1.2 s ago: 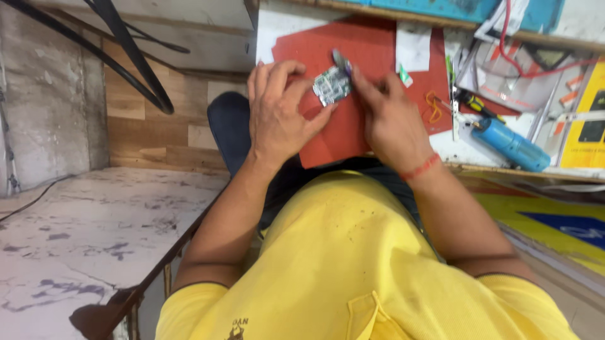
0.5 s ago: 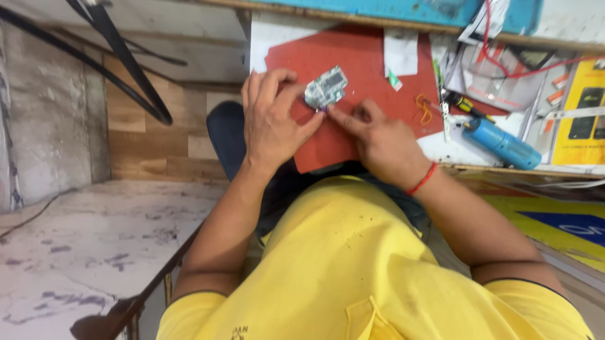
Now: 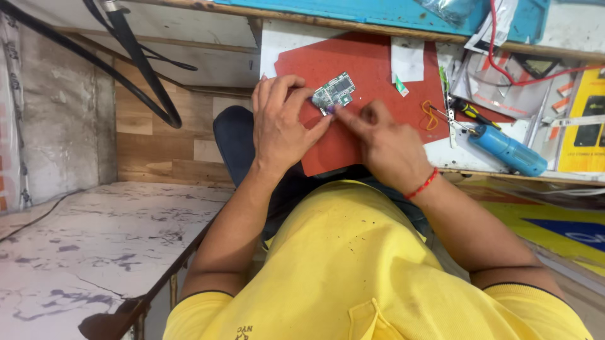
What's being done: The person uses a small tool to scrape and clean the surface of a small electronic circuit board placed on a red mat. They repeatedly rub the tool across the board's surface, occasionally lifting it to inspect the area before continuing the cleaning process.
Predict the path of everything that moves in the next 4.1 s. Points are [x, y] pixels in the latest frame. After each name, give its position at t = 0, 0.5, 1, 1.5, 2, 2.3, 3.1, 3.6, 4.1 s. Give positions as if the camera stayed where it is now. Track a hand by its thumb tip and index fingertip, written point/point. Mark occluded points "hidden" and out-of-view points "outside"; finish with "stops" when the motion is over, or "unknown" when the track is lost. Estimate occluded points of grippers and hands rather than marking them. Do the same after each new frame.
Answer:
small purple cleaning brush: [329, 106] [333, 105] [335, 100] [344, 88] [348, 80] [347, 82] [331, 104] [328, 102] [332, 109]
left hand: [330, 119]/[310, 94] [327, 120]/[309, 91] [329, 119]/[312, 88] [330, 119]/[312, 94] [330, 120]/[313, 95] [329, 117]/[311, 93] [327, 114]/[312, 90] [324, 113]/[308, 81] [326, 115]/[307, 77]
right hand: [371, 129]/[345, 100] [369, 130]/[343, 100] [368, 125]/[344, 95] [375, 121]/[352, 91] [374, 127]/[352, 93] [376, 126]/[355, 92] [367, 131]/[340, 99] [362, 127]/[338, 98] [368, 144]/[341, 109]

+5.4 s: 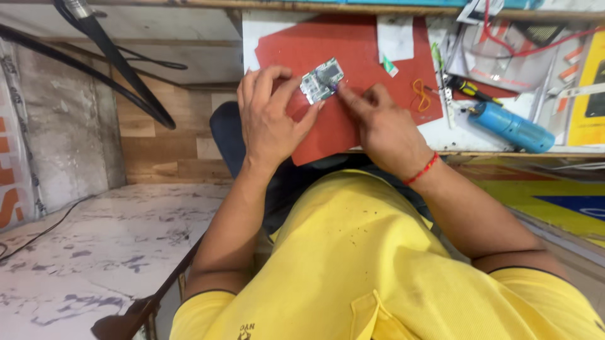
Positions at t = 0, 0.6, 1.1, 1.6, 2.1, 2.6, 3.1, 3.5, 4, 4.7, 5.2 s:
small purple cleaning brush: [331, 86] [346, 77] [353, 65] [331, 68] [331, 86] [321, 97] [324, 95] [331, 72] [329, 84] [329, 90] [322, 73]
right hand: [363, 112]/[343, 79] [372, 116]/[353, 86] [381, 106]/[359, 73] [363, 114]/[334, 85] [364, 106]/[334, 85] [368, 107]/[335, 89] [376, 105]/[338, 87] [366, 111]/[338, 85] [362, 109]/[338, 83] [355, 116]/[333, 84] [361, 114]/[333, 84]

